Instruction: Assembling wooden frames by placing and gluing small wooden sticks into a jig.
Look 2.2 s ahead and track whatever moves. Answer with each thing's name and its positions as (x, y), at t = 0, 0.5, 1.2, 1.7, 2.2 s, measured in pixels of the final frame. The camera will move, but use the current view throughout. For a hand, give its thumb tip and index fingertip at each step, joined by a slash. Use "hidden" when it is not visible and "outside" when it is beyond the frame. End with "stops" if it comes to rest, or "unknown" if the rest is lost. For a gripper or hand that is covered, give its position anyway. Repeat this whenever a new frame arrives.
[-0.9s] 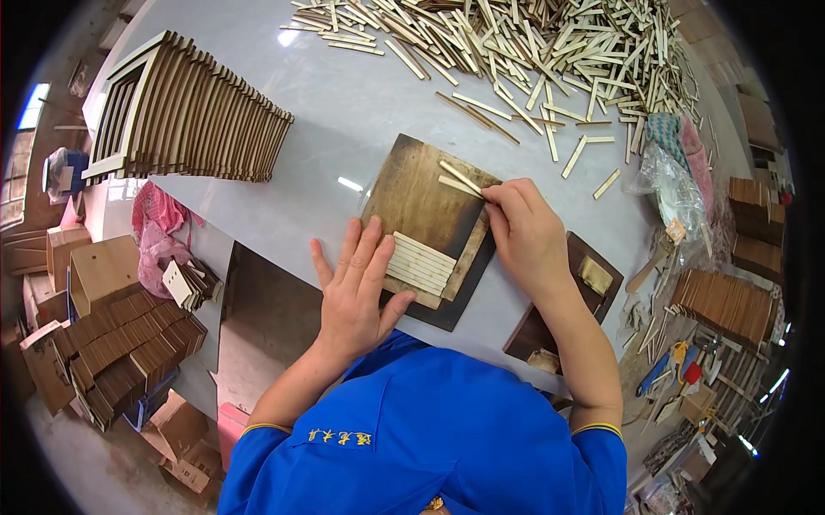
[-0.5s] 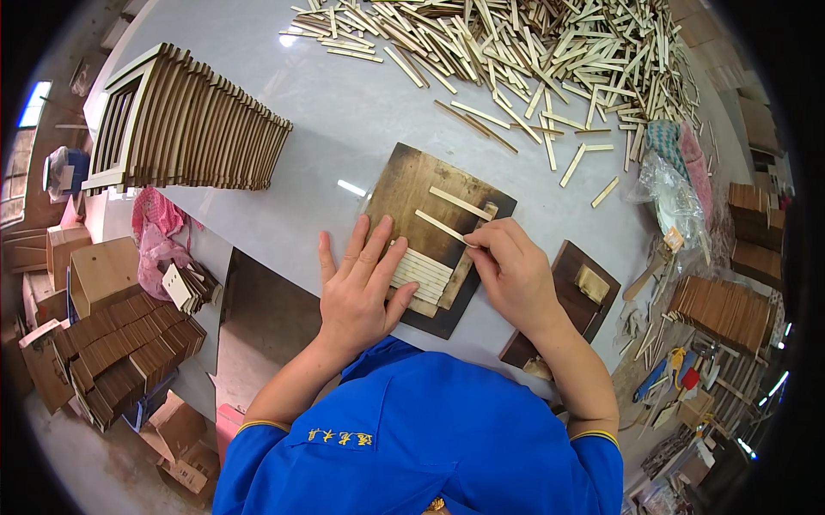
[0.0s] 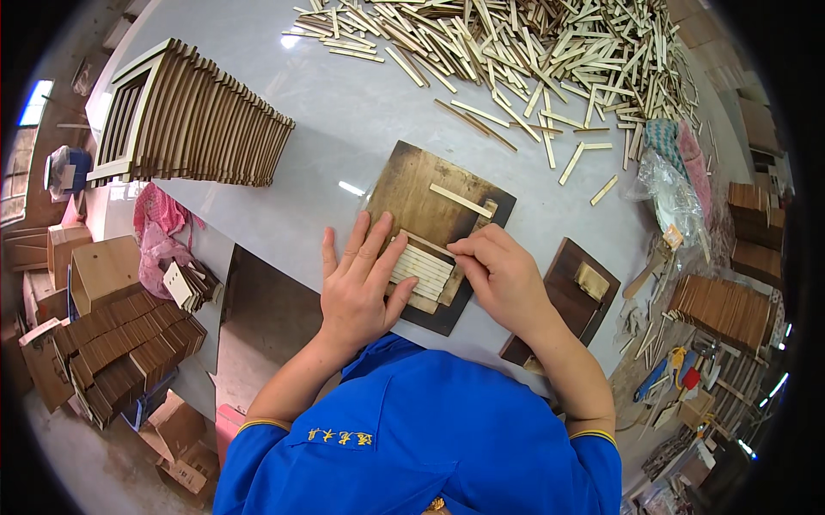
pale wooden stick: (460, 201) (460, 201) (456, 203) (452, 208) (440, 220)
pale wooden stick: (603, 191) (603, 191) (603, 191) (559, 164) (559, 167)
right hand: (465, 260)/(455, 249) (462, 265)/(450, 254) (580, 232)/(588, 209) (560, 173)/(563, 147) (559, 182)/(567, 168)

